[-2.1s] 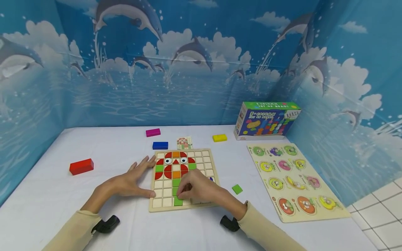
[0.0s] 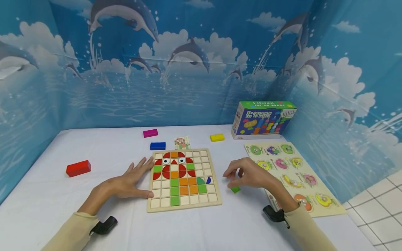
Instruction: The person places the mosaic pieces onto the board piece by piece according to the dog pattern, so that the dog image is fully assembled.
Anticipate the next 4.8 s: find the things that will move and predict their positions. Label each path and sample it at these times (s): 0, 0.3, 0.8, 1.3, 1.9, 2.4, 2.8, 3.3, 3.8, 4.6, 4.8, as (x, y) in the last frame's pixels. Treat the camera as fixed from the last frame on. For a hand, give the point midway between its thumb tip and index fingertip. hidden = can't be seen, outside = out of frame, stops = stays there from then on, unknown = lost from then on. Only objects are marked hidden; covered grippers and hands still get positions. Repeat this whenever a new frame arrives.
green square mosaic tile: (235, 189) (235, 190) (235, 189) (234, 189) (228, 190) (205, 196) stops
right hand: (231, 183) (235, 186) (240, 189) (240, 189) (232, 188) (211, 193) (208, 196) (210, 189) (208, 190) (211, 170) (212, 169)

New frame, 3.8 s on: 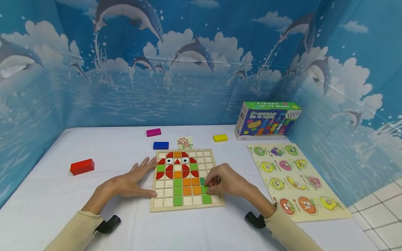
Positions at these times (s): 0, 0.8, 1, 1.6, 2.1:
right hand: (211, 191) (215, 171) (216, 169) (213, 169) (206, 158)

